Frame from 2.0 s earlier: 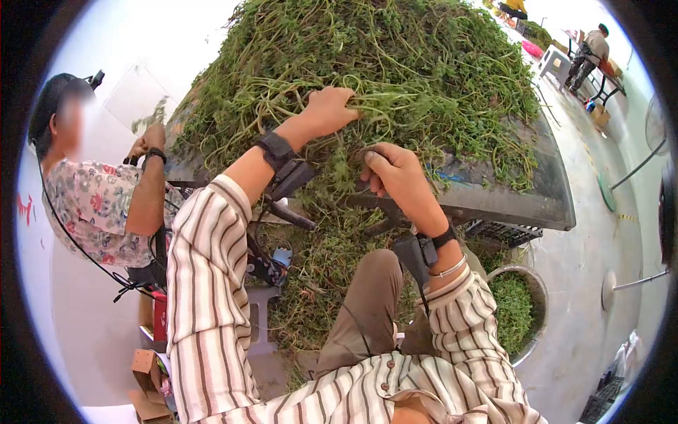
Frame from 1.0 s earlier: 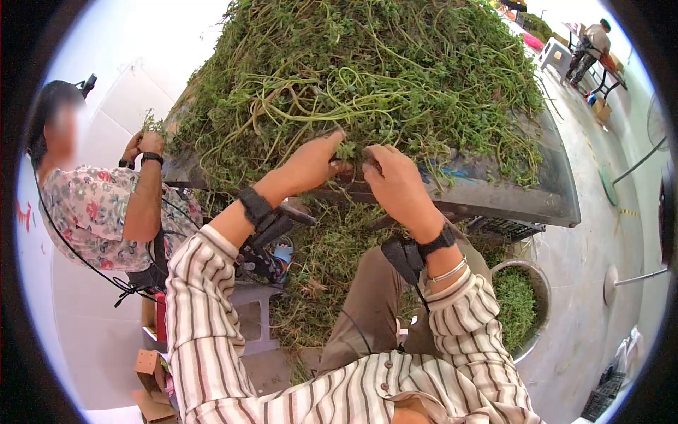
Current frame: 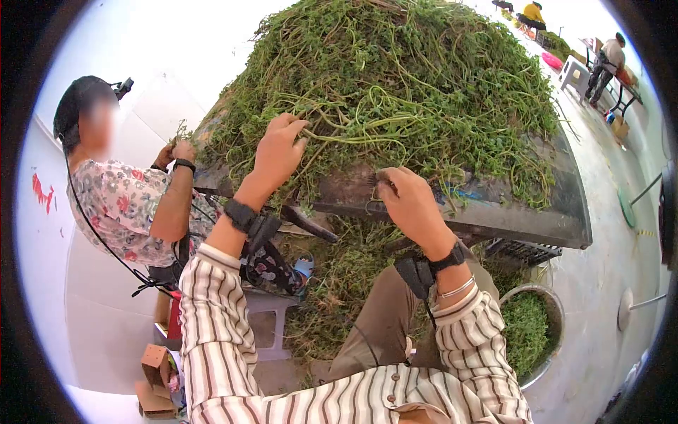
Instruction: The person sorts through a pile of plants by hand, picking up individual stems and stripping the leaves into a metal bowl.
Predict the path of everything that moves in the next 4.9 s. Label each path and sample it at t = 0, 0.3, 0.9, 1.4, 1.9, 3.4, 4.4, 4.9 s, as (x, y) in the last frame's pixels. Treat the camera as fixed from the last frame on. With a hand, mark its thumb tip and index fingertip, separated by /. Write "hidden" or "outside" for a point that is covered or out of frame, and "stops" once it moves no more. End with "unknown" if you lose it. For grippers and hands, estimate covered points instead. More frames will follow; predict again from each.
long branched green plant stem: (352, 134) (357, 124) (340, 101) (409, 126) (418, 161) (375, 122) (430, 144) (444, 143)
left hand: (304, 140)/(304, 123) (307, 131)/(306, 120) (306, 117)/(300, 132) (356, 154)/(352, 145) (368, 214)/(368, 199) (367, 108)/(374, 104) (421, 177)/(422, 168) (375, 88)/(362, 76)
right hand: (383, 186)/(387, 179) (377, 187)/(379, 179) (383, 188)/(383, 177) (401, 152)/(387, 165) (420, 150)/(411, 146) (430, 151)/(417, 154) (422, 157)/(415, 154) (439, 150)/(426, 154)

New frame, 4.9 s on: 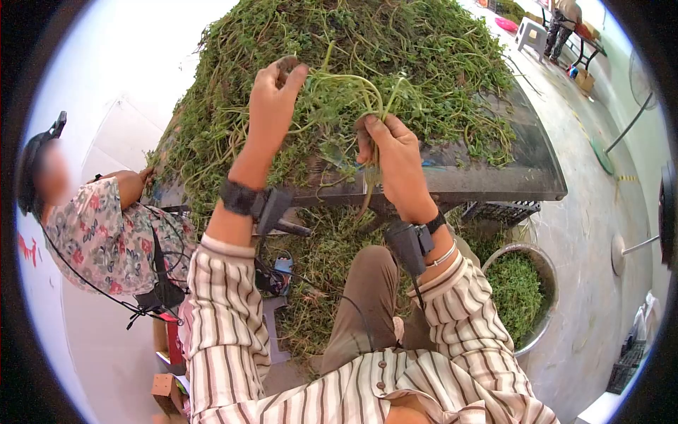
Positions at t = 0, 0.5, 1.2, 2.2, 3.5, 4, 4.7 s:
long branched green plant stem: (377, 108) (403, 105) (378, 109) (376, 115) (368, 123) (403, 109) (373, 113)
left hand: (303, 71)/(292, 63) (237, 55)/(244, 56) (342, 135)/(360, 115) (346, 127)/(342, 106) (306, 114)/(308, 106) (278, 92)/(284, 101) (306, 83)/(301, 100)
right hand: (373, 117)/(361, 123) (404, 113)/(394, 118) (380, 113)/(368, 121) (360, 125)/(353, 129) (354, 131)/(350, 141) (395, 115)/(382, 124) (362, 129)/(356, 137)

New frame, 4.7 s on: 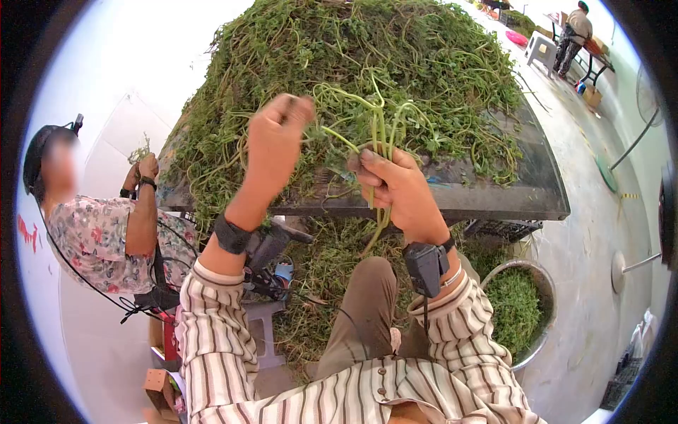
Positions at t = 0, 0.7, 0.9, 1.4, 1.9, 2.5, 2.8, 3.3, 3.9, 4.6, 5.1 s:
long branched green plant stem: (380, 136) (370, 136) (365, 139) (372, 137) (338, 142) (376, 132) (387, 127) (367, 135) (390, 126) (383, 129) (383, 132)
left hand: (311, 100)/(306, 117) (350, 129)/(352, 105) (352, 121)/(357, 98) (353, 126)/(350, 113) (300, 78)/(291, 83) (261, 67)/(256, 89) (339, 104)/(332, 80) (320, 88)/(322, 82) (359, 134)/(368, 119) (392, 140)/(411, 112) (379, 157)/(383, 148)
right hand: (368, 152)/(361, 160) (357, 159)/(347, 172) (353, 164)/(343, 176) (363, 158)/(352, 177) (336, 162)/(338, 178) (374, 153)/(373, 175) (383, 149)/(378, 171) (373, 157)/(367, 184) (396, 149)/(387, 180) (395, 151)/(378, 181) (391, 148)/(390, 174)

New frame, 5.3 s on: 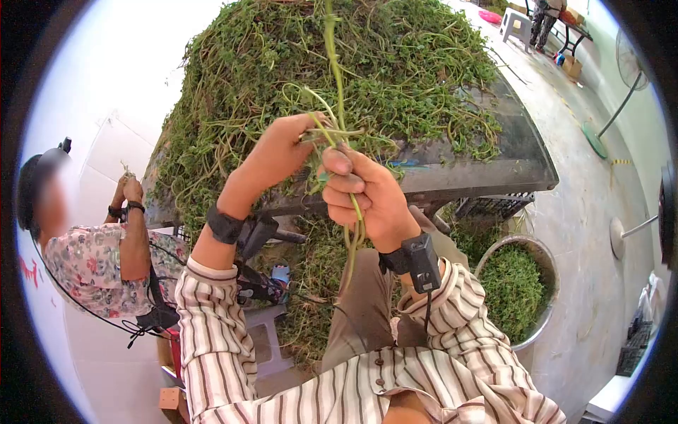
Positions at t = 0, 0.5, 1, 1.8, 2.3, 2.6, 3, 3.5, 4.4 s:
long branched green plant stem: (340, 125) (359, 124) (375, 121) (337, 145) (365, 141) (358, 151) (368, 147) (353, 143) (337, 151)
left hand: (324, 142)/(330, 132) (235, 108)/(242, 123) (263, 103)/(269, 120) (294, 141)/(291, 134) (217, 119)/(224, 116) (222, 58)/(228, 57) (550, 103)/(516, 42) (315, 160)/(324, 155) (279, 218)/(279, 200)
right hand: (347, 143)/(347, 168) (362, 137)/(355, 161) (372, 129)/(359, 149) (321, 164)/(324, 182) (340, 160)/(346, 176) (340, 150)/(340, 166) (347, 152)/(348, 162) (339, 156)/(338, 171) (323, 158)/(325, 170)

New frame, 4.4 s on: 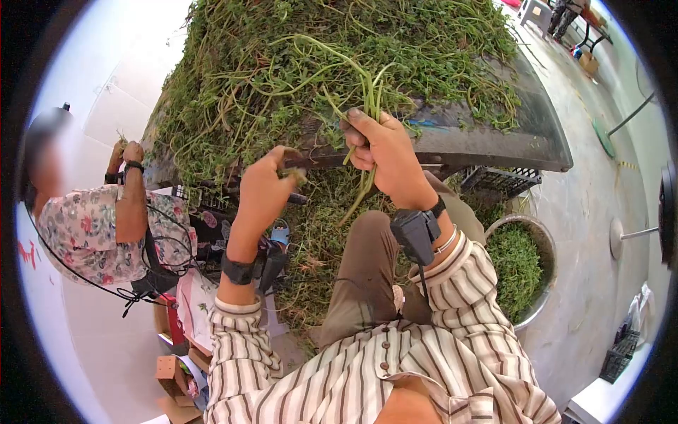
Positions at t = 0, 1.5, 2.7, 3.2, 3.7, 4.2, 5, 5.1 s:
long branched green plant stem: (372, 104) (346, 112) (317, 129) (349, 151) (324, 153) (250, 137) (313, 128) (318, 123)
left hand: (295, 174)/(296, 154) (286, 127)/(300, 112) (287, 107)/(304, 115) (190, 141)/(208, 145) (280, 103)/(300, 111) (202, 115)/(218, 122) (334, 158)/(328, 165) (340, 157)/(335, 165)
right hand: (355, 110)/(357, 124) (334, 128)/(327, 139) (317, 142)/(313, 176) (420, 90)/(390, 101) (365, 103)/(350, 137) (446, 91)/(420, 94) (315, 145)/(304, 143) (321, 139)/(310, 140)

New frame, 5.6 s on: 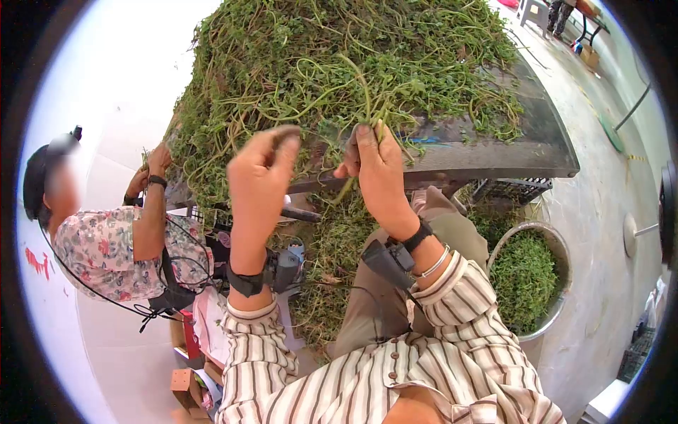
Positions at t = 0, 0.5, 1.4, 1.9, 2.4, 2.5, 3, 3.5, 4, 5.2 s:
long branched green plant stem: (372, 119) (326, 139) (551, 251) hidden hidden hidden hidden hidden hidden hidden
left hand: (304, 147)/(306, 137) (315, 115)/(312, 109) (318, 117)/(324, 121) (339, 125)/(339, 127) (342, 124)/(336, 132) (341, 124)/(335, 132) (344, 124)/(337, 132) (344, 123)/(337, 131) (348, 123)/(339, 132) (343, 123)/(334, 138)
right hand: (362, 127)/(353, 140) (333, 163)/(340, 153) (571, 238)/(565, 240) (560, 173)/(562, 173) (537, 226)/(532, 227) (552, 204)/(548, 210) (521, 132)/(528, 142) stops

